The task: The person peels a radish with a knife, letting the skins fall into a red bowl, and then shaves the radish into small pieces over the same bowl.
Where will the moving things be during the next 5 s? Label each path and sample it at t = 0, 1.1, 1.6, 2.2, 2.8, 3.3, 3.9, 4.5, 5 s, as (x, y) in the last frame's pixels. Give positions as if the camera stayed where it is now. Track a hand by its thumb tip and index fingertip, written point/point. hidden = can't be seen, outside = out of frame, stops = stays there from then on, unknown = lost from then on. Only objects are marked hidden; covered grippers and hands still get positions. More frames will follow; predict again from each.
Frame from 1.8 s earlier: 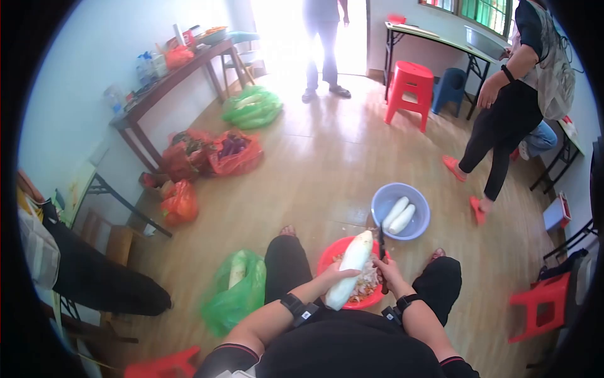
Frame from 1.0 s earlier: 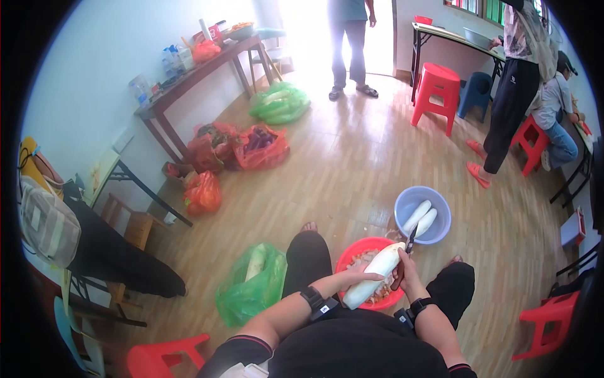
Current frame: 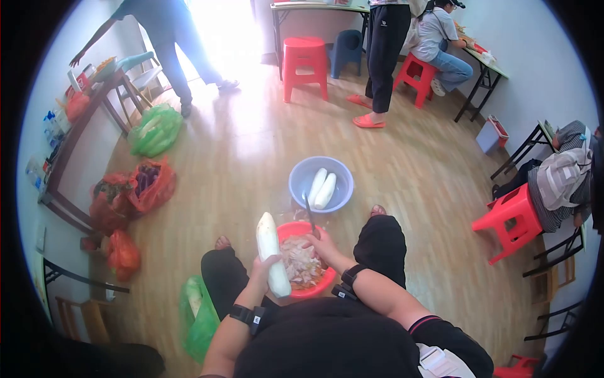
large white radish: (272, 254) (277, 258) (282, 263) (269, 278) (278, 272) stops
small kitchen knife: (311, 218) (283, 238) (281, 244) (289, 243) (278, 252) (284, 237) (277, 249) (292, 238) (280, 242)
left hand: (278, 256)/(276, 252) (286, 261)/(282, 253) (285, 264)/(287, 264) (270, 273)/(275, 275) (274, 267)/(287, 267) (273, 273)/(289, 272) stops
right hand: (307, 234)/(308, 232) (299, 247)/(301, 243) (300, 250)/(299, 242) (299, 254)/(302, 253) (293, 259)/(299, 256) (297, 248)/(304, 246) (295, 256)/(299, 252) (303, 249)/(305, 248) (295, 254)/(299, 252)

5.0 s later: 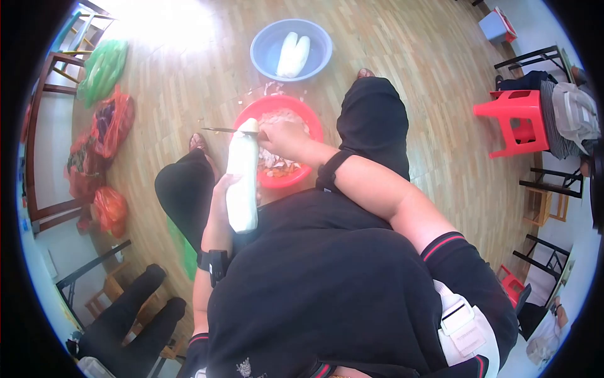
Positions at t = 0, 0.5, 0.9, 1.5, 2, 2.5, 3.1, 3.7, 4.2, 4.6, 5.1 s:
large white radish: (243, 176) (243, 178) (243, 177) (247, 180) (245, 177) (248, 180) (243, 173) (244, 172) (227, 151) (241, 160) (241, 161)
small kitchen knife: (239, 131) (240, 125) (251, 119) (250, 126) (247, 126) (254, 121) (249, 121) (269, 122) (258, 100) (239, 141) (241, 137)
left hand: (236, 176)/(254, 173) (235, 177)/(256, 173) (236, 178)/(256, 174) (242, 180)/(257, 176) (240, 178)/(257, 174) (242, 180)/(258, 177) (233, 177)/(255, 173) (235, 175)/(256, 173) (234, 156)/(237, 140) (248, 154)/(247, 149) (249, 158)/(249, 149)
right hand: (260, 142)/(266, 138) (265, 136)/(270, 133) (264, 133)/(269, 133) (270, 134)/(273, 128) (268, 137)/(270, 134) (277, 134)/(277, 132) (265, 135)/(271, 134) (281, 137)/(283, 135) (267, 118)/(276, 116) (264, 139)/(267, 132) (265, 132)/(265, 125)

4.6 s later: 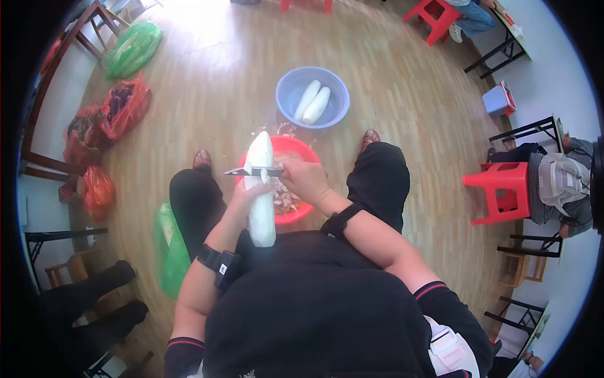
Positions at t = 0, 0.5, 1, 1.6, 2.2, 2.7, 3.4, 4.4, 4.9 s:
large white radish: (261, 189) (260, 190) (251, 207) (256, 213) (254, 214) (256, 212) stops
small kitchen knife: (261, 171) (262, 168) (272, 160) (261, 176) (271, 165) (275, 162) (279, 158) (274, 156) (286, 150)
left hand: (270, 186)/(267, 180) (270, 189)/(268, 181) (256, 197)/(261, 200) (261, 203)/(265, 207) (256, 203)/(262, 208) (259, 203)/(265, 207) (258, 206)/(265, 205) (262, 206)/(268, 202) (258, 203)/(265, 202)
right hand: (283, 176)/(288, 170) (285, 170)/(286, 163) (290, 170)/(296, 168) (280, 181)/(284, 178) (288, 179)/(292, 179) (290, 172)/(294, 172) (292, 168)/(295, 169) (292, 170)/(294, 168) (297, 167)/(303, 167)

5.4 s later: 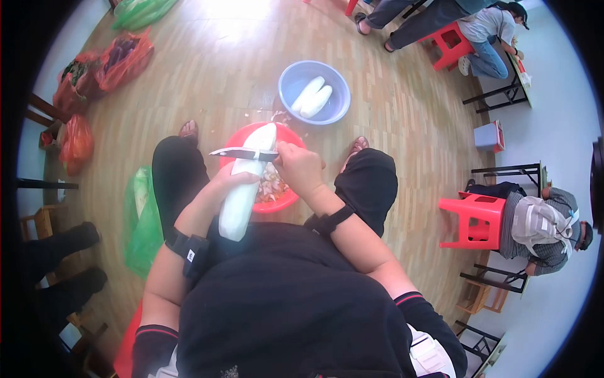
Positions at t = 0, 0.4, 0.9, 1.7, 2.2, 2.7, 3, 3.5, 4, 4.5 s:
large white radish: (245, 182) (246, 188) (245, 188) (245, 196) (245, 194) (245, 193) (246, 192) (246, 194) (249, 188) (248, 189)
small kitchen knife: (251, 154) (274, 140) (255, 155) (279, 155) (266, 154) (262, 153) (280, 150) (266, 150) (287, 148) (290, 131)
left hand: (254, 177)/(257, 167) (257, 183)/(258, 174) (255, 182)/(257, 175) (256, 188)/(256, 190) (255, 184)/(255, 186) (254, 186)/(254, 185) (256, 185)/(254, 183) stops
right hand: (276, 159)/(283, 156) (291, 152)/(298, 151) (275, 163)/(283, 162) (290, 168)/(292, 167) (278, 167)/(282, 169) (281, 166)/(283, 168) (287, 164)/(287, 165) (280, 165)/(281, 166) (289, 164)/(292, 164) (285, 145)/(282, 154)

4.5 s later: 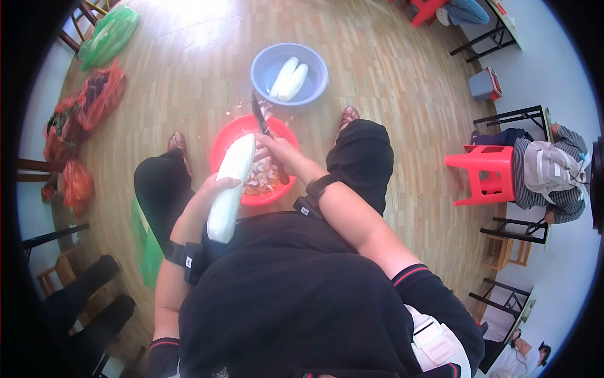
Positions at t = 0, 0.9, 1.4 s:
large white radish: (229, 188) (237, 172) (235, 175)
small kitchen knife: (261, 120) (250, 129) (237, 147)
left hand: (235, 181)/(239, 178) (246, 157)/(249, 155) (246, 161)/(246, 159)
right hand: (259, 135)/(260, 145) (260, 138)/(268, 137) (259, 153)/(263, 148)

